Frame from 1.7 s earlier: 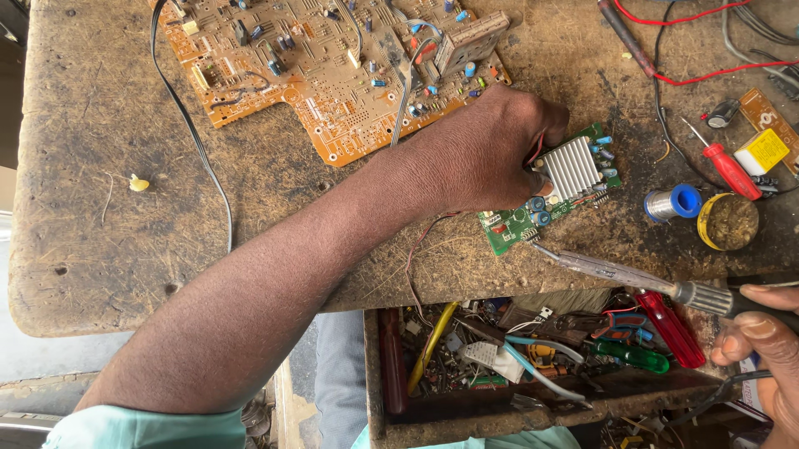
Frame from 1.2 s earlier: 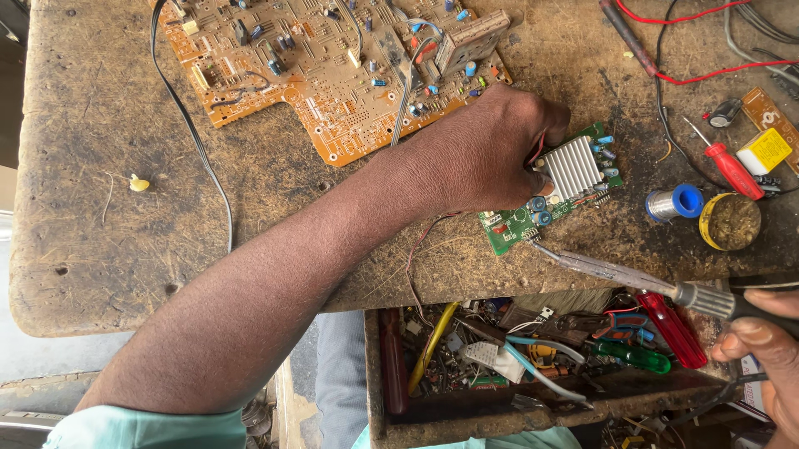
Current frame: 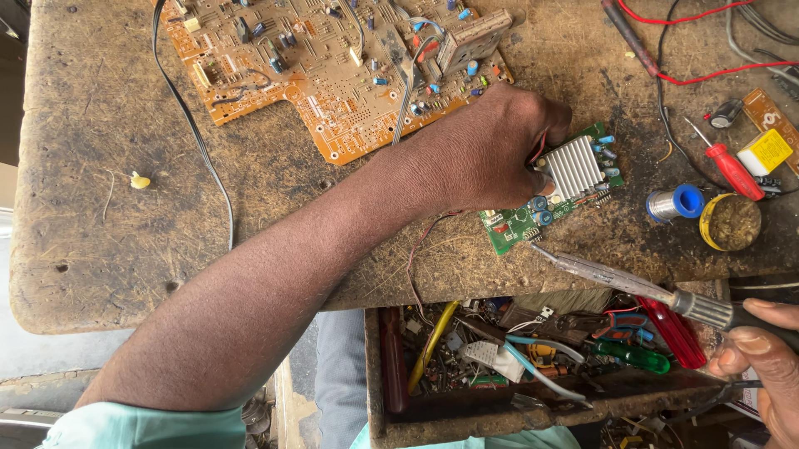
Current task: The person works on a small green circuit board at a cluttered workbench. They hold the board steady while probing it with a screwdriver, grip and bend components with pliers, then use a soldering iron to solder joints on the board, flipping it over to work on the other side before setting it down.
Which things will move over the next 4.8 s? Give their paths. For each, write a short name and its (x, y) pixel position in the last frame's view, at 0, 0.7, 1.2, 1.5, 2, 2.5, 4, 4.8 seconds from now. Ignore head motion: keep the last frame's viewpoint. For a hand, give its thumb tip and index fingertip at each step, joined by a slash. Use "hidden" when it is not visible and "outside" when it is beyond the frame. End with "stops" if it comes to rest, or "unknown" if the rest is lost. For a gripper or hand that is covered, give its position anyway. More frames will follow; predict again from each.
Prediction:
small green circuit board with heatsink: (553, 190) (555, 189) (554, 188) (557, 181) (605, 118) (602, 107) (592, 165) (595, 162)
soldering iron with black handle: (678, 302) (671, 313) (715, 309) (728, 302) (735, 302) (705, 304) (645, 312) (649, 316)
left hand: (537, 178)/(542, 155) (535, 180)/(543, 153) (540, 182)/(546, 151) (547, 175)/(570, 142) (543, 142)/(596, 73) (623, 178)/(620, 92) (578, 230)/(610, 133) (590, 226)/(607, 126)
right hand: (738, 317)/(754, 295) (734, 345)/(752, 329) (765, 346)/(773, 318) outside/(784, 302) outside/(780, 301) (779, 307)/(761, 292) (695, 352)/(709, 332) (696, 359)/(710, 338)

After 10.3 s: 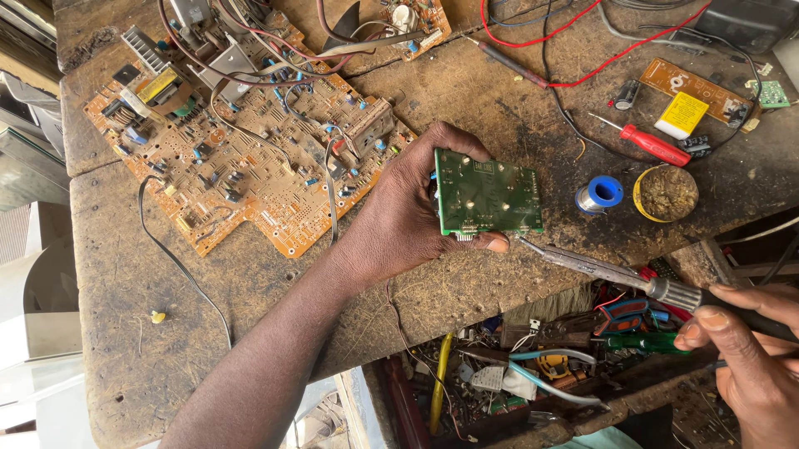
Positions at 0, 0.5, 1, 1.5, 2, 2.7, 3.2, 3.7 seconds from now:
right hand: (715, 312)/(728, 300) (723, 322)/(725, 308) (718, 318)/(720, 304) (712, 339)/(720, 315) (720, 327)/(729, 315) (718, 324)/(724, 310) stops

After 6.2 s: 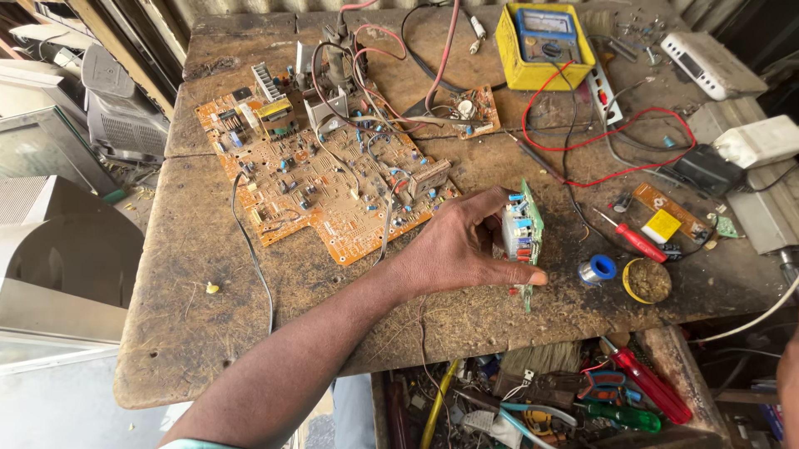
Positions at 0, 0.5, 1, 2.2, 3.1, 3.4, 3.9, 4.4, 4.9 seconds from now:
small green circuit board with heatsink: (524, 243) (526, 243) (524, 247) (527, 246) (541, 262) (545, 262) (521, 256) (508, 273) (505, 276)
round yellow flux tin: (647, 281) (647, 281) (651, 277) (568, 268) (577, 268) (574, 267) (701, 281) (688, 285) (688, 285)
left hand: (538, 284)/(518, 233) (525, 292)/(526, 205) (518, 289)/(524, 215) (520, 288)/(514, 224) (516, 294)/(542, 229) (517, 288)/(545, 223) (512, 295)/(520, 209) (504, 304)/(507, 243) (501, 305)/(511, 248)

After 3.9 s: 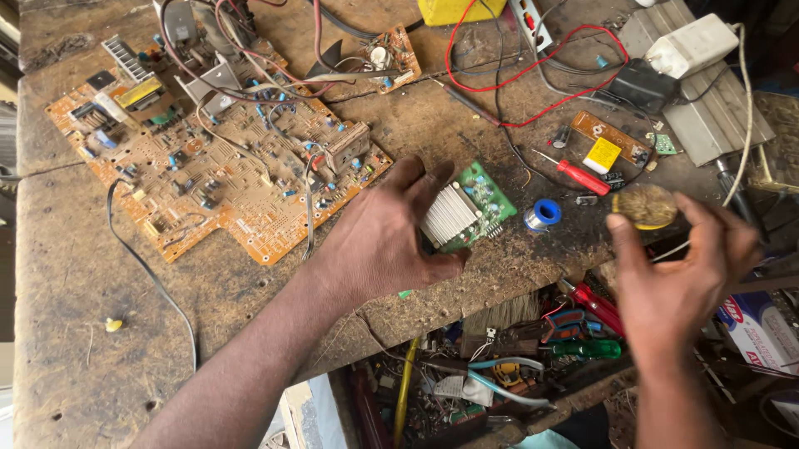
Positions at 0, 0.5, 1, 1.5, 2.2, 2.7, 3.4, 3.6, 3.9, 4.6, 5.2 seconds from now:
small green circuit board with heatsink: (459, 218) (449, 239) (447, 242) (449, 252) stops
soldering iron with black handle: (732, 186) (732, 186) (732, 186) (684, 237) (629, 297) (611, 297) (604, 301) stops
left hand: (456, 262)/(450, 166) (449, 274)/(445, 205) (446, 275)/(450, 210) (447, 282)/(443, 228) (446, 290)/(430, 233) (446, 292)/(426, 240) stops
right hand: (612, 228)/(666, 209) (735, 230)/(734, 253) (745, 228)/(742, 246) unknown

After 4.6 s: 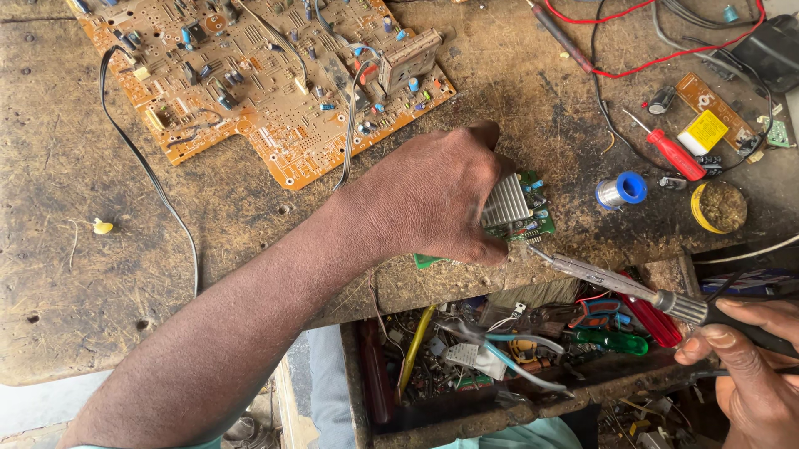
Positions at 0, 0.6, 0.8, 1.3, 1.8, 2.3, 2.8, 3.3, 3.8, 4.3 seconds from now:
right hand: (723, 329)/(733, 318) (724, 332)/(734, 321) (716, 336)/(726, 321) (709, 344)/(722, 322) (737, 337)/(739, 324) (723, 329)/(732, 320) (732, 336)/(741, 324) (732, 330)/(737, 321) stops

